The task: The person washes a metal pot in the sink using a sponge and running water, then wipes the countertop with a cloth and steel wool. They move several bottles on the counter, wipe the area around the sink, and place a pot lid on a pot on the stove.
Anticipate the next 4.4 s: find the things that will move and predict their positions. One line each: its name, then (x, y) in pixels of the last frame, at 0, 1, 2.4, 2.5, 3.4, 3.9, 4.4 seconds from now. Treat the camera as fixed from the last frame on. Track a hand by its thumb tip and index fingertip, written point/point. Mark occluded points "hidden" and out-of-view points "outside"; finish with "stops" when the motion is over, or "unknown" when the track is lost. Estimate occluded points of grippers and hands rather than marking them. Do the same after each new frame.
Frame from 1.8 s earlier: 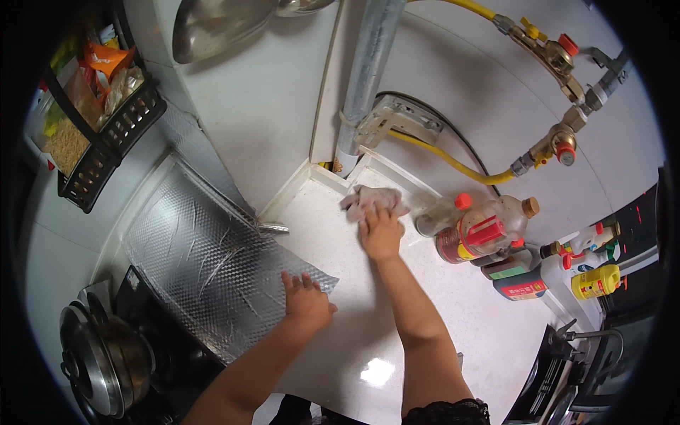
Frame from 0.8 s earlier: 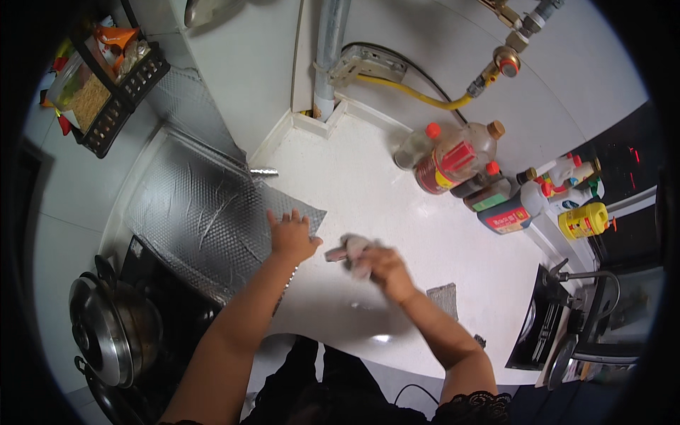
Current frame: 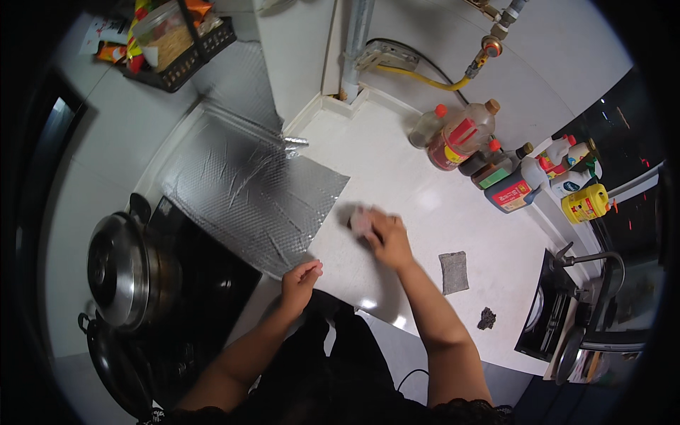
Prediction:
pinkish cleaning cloth: (365, 223) (346, 294) (462, 336) (467, 336) (526, 321) (529, 293) (503, 339)
gray square scouring pad: (454, 272) (454, 272) (454, 272) (454, 272) (481, 316) (467, 310) (463, 306)
steel wool scrubber: (487, 318) (487, 318) (487, 318) (487, 318) (490, 322) (475, 321) (468, 316)
left hand: (320, 269)/(320, 263) (325, 290)/(343, 291) (401, 325)/(403, 326) (424, 318)/(419, 314) (483, 328)/(485, 312) (468, 329)/(475, 316) (460, 321)/(466, 312)
right hand: (371, 240)/(365, 224) (359, 313)/(344, 308) (453, 350)/(454, 340) (460, 354)/(460, 345) (523, 329)/(531, 319) (524, 302)/(527, 295) (495, 353)/(499, 347)

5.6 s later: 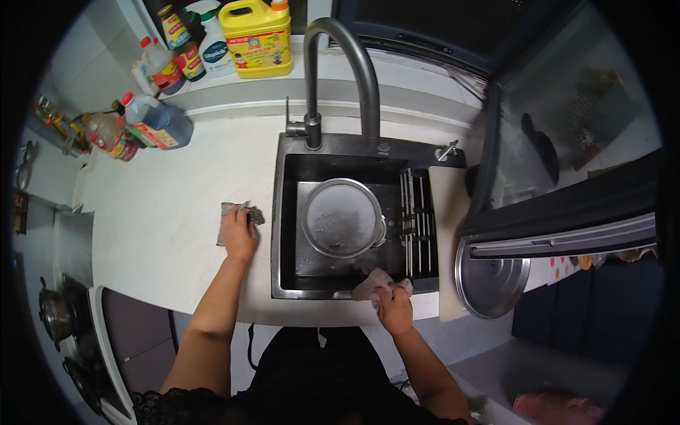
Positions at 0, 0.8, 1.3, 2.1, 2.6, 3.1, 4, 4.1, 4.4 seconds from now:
pinkish cleaning cloth: (379, 288) (400, 297) (422, 266) (398, 290) (391, 290) (387, 287) (375, 299) stops
metal drying rack: (418, 225) (415, 220) (415, 208) (418, 222) stops
left hand: (249, 223)/(246, 210) (417, 233)/(404, 221) (411, 236)/(403, 222) (408, 232)/(404, 230) (370, 220)/(371, 219) (330, 236)/(332, 234) (328, 226)/(330, 225) (331, 226)/(334, 225) (405, 229)/(407, 229)
right hand: (381, 299)/(377, 288) (408, 307)/(407, 295) (437, 261)/(419, 254) (400, 304)/(402, 287) (385, 312)/(384, 299) (386, 306)/(381, 294) (470, 328)/(468, 327) (474, 328)/(469, 327) (478, 308)/(475, 305)

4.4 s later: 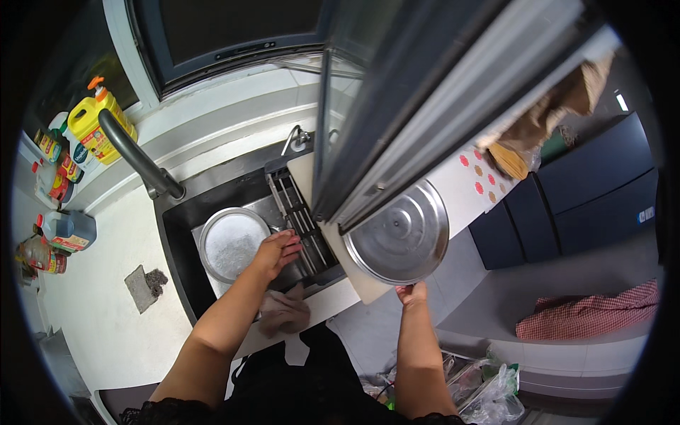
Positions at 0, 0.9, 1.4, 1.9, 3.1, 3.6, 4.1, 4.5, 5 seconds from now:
glass blender jug with black lid: hidden (361, 145) (361, 145) (362, 144) (374, 123) (376, 126) (377, 124) (369, 124) (369, 119)
gray-framed window sash: (398, 90) (398, 90) (398, 90) (324, 55) (255, 19) outside (246, 7) outside outside
left hand: (287, 234)/(290, 233) (318, 229)/(317, 225) (313, 233)/(316, 226) (336, 227)/(290, 207) (244, 196)/(211, 178) (207, 170)/(198, 165) (198, 163)/(189, 162) (338, 146)/(329, 118) (346, 132)/(344, 95)
right hand: (413, 271)/(408, 270) (407, 267)/(406, 266) (459, 208)/(461, 203) (399, 159)/(406, 148) (403, 156)/(411, 150) (403, 157)/(415, 151) (401, 158)/(414, 154) (386, 157)/(397, 153) (387, 158)/(397, 147)

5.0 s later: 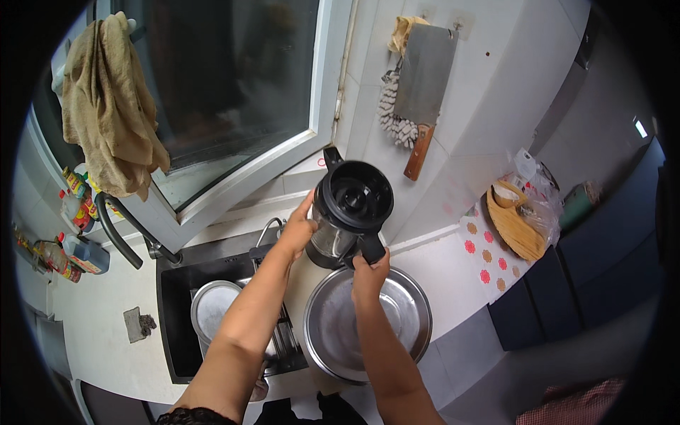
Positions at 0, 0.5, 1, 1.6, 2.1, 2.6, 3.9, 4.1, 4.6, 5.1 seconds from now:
large steel pot lid: (368, 323) (368, 323) (368, 323) (368, 323) (368, 323) (371, 324) (161, 361) (142, 375) (83, 388) hidden
glass blender jug with black lid: (346, 214) (412, 214) (502, 250) (492, 238) (487, 237) (488, 241) (488, 241) (488, 241) hidden hidden
left hand: (316, 230)/(318, 190) (351, 243)/(371, 177) (471, 266)/(480, 229) (470, 251)/(472, 222) (462, 252)/(467, 220) (309, 323)/(298, 311) (115, 350)/(136, 346) (116, 365)/(122, 362) unknown
right hand: (358, 258)/(370, 246) (437, 278)/(451, 253) (510, 289)/(520, 271) (498, 268)/(505, 260) (494, 271)/(503, 259) (421, 336)/(415, 337) (223, 359)/(198, 360) (177, 377)/(155, 375) (90, 366)/(82, 355) unknown

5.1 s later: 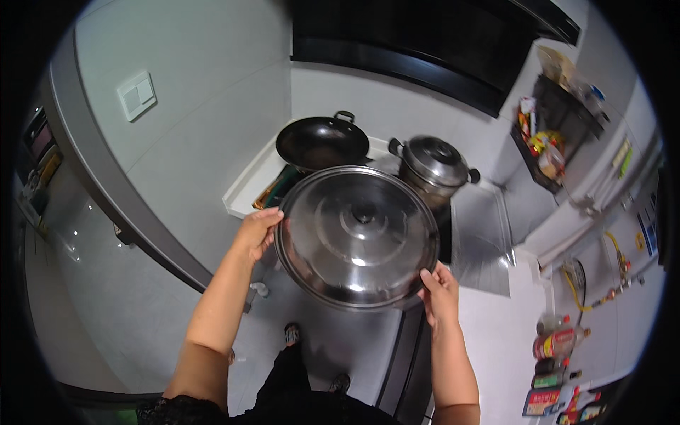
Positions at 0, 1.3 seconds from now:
large steel pot lid: (357, 237) (320, 153)
left hand: (279, 213)/(283, 211) (273, 148)/(273, 144)
right hand: (422, 270)/(422, 260) (362, 166)/(369, 163)

